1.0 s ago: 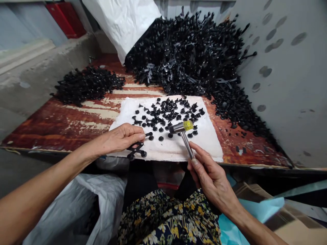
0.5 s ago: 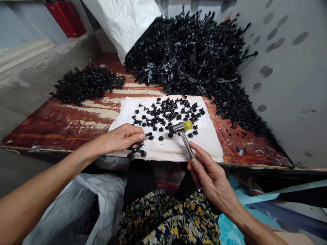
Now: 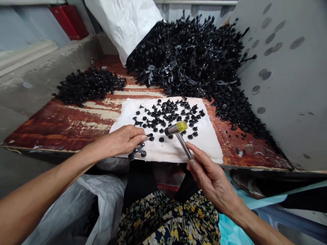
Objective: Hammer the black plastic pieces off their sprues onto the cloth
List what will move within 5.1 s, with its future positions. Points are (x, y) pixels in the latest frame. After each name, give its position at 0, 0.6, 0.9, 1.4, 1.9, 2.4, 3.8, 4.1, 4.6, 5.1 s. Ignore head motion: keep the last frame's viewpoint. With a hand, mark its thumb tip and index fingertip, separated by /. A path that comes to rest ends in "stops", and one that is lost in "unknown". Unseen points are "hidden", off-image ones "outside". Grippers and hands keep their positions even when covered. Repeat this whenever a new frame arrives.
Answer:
small mallet with yellow and black tips: (188, 152) (180, 149) (183, 147) (178, 150) (186, 150) (183, 151) hidden (174, 145) (178, 164) (196, 160)
black plastic scissor linkage: (138, 148) (141, 151) (140, 150) (140, 150) (137, 148) (136, 147) (134, 143) (154, 157) (156, 158) (155, 151)
left hand: (146, 138)/(134, 144) (147, 140)/(137, 147) (147, 139)/(137, 146) (146, 138)/(137, 147) (147, 139)/(136, 146) (146, 138)/(136, 143) (144, 137)/(136, 142) (155, 151)/(150, 160) (161, 153)/(153, 163) (164, 142)/(155, 149)
right hand: (190, 161)/(183, 143) (184, 156)/(170, 135) (185, 155)/(170, 132) (185, 158)/(170, 134) (189, 159)/(183, 142) (187, 159)/(178, 140) unknown

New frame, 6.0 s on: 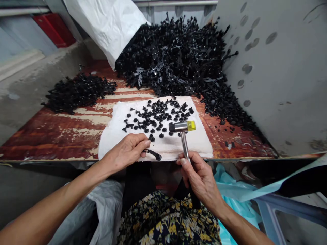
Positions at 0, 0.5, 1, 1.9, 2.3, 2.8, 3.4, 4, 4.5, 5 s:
small mallet with yellow and black tips: (186, 156) (185, 149) (179, 147) (189, 142) (202, 141) (204, 136) (208, 133) (203, 133) (179, 152) (179, 143)
black plastic scissor linkage: (147, 151) (146, 149) (144, 148) (135, 145) (116, 134) hidden hidden hidden hidden hidden
black plastic scissor linkage: hidden hidden hidden hidden hidden hidden hidden (167, 132) (164, 159) (165, 155)
left hand: (153, 143)/(144, 151) (152, 141)/(141, 149) (150, 142)/(140, 150) (148, 139)/(143, 144) (127, 123)/(123, 122) (107, 79)/(110, 78) (157, 74)/(154, 77) (167, 135)/(161, 130) (159, 157)/(160, 162) (166, 152)/(163, 161)
right hand: (182, 157)/(177, 159) (186, 155)/(176, 135) (184, 156)/(168, 135) (190, 146)/(181, 128) (198, 139)/(202, 127) (201, 133)/(201, 125) (211, 129)/(204, 123) (190, 131)/(188, 136) (166, 154)/(170, 156) (169, 144)/(171, 146)

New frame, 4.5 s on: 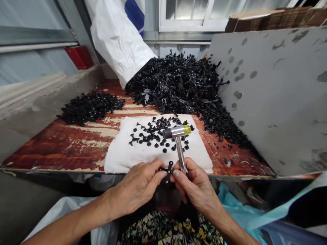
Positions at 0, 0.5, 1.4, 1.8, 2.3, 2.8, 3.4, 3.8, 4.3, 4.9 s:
small mallet with yellow and black tips: (183, 166) (182, 158) (191, 160) (190, 160) (190, 160) (184, 154) (185, 148) (184, 147) (180, 151) (177, 154)
black plastic scissor linkage: (169, 173) (169, 169) (147, 152) (148, 152) (146, 153) (146, 154) (148, 153) (145, 155) (157, 161) (164, 162)
left hand: (164, 171)/(164, 176) (171, 166)/(167, 175) (159, 145)/(147, 150) (158, 145)/(147, 150) (156, 146)/(146, 150) (152, 146)/(147, 151) (152, 147)/(147, 153) (154, 149)/(145, 155) (153, 155)/(145, 150) (161, 154)/(162, 154)
right hand: (171, 168)/(174, 170) (174, 159)/(174, 160) (185, 161)/(183, 162) (184, 161)/(183, 162) (185, 161)/(181, 161) (185, 161)/(173, 142) (186, 157)/(171, 137) (182, 151)/(173, 140) (173, 157)/(173, 158) (172, 156)/(171, 160)

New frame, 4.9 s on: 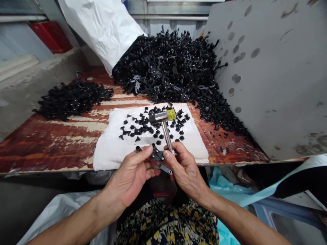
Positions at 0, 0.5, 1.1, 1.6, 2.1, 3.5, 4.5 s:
small mallet with yellow and black tips: (170, 147) (172, 147) (189, 151) (189, 153) (186, 154) (193, 151) (194, 147)
black plastic scissor linkage: (156, 157) (152, 153) (145, 147) (146, 147) (148, 146) (152, 148) (151, 148)
left hand: (153, 148)/(154, 148) (152, 151)/(150, 146) (152, 141)/(147, 145) (154, 142)/(148, 145) (152, 141)/(150, 144) (151, 144)/(147, 149) (158, 139)/(151, 143)
right hand: (164, 150)/(164, 154) (164, 152)/(166, 153) (184, 154)/(182, 156) (184, 154)/(182, 158) (186, 157)/(180, 145) (195, 156)/(189, 138) (194, 150)/(190, 136)

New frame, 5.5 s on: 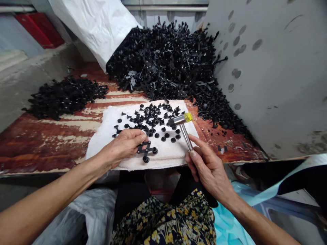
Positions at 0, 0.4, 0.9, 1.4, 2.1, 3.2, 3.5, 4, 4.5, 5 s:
small mallet with yellow and black tips: (191, 147) (191, 147) (191, 148) (187, 146) (172, 141) (181, 148) (177, 154) (198, 149) stops
black plastic scissor linkage: (144, 148) (144, 147) (144, 148) (142, 147) (141, 146) (156, 161) (154, 161) (152, 151) stops
left hand: (151, 137)/(146, 143) (154, 136)/(145, 142) (152, 137)/(145, 144) (145, 136)/(139, 145) (144, 136)/(139, 144) (147, 144)/(144, 149) (157, 149)/(147, 164) (164, 143)/(156, 151) (168, 143)/(158, 151) (166, 143)/(156, 154)
right hand: (191, 150)/(186, 135) (191, 151)/(186, 135) (191, 150)/(186, 135) (188, 151)/(181, 134) (181, 150)/(162, 133) (171, 155)/(173, 158) (169, 160)/(171, 163) (194, 153)/(189, 154) stops

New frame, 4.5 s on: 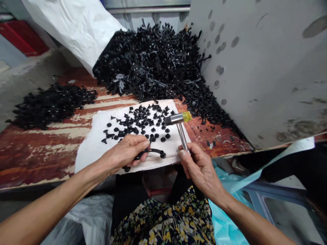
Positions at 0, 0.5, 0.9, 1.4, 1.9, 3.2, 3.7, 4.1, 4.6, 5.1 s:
small mallet with yellow and black tips: (185, 146) (185, 146) (181, 149) (185, 144) (178, 147) hidden hidden hidden (205, 131) (189, 166)
black plastic scissor linkage: hidden hidden hidden hidden hidden hidden hidden (138, 84) (155, 101) (172, 154)
left hand: (155, 144)/(147, 152) (154, 144)/(145, 155) (154, 145)/(141, 156) (151, 145)/(140, 152) (152, 145)/(141, 153) (74, 99)/(77, 99) (77, 100)/(79, 102) (136, 88)/(137, 88) (150, 102)/(151, 104) (162, 165)/(170, 162)
right hand: (181, 150)/(177, 152) (181, 150)/(177, 152) (182, 152)/(174, 141) (190, 154)/(176, 131) (184, 157)/(165, 141) unknown

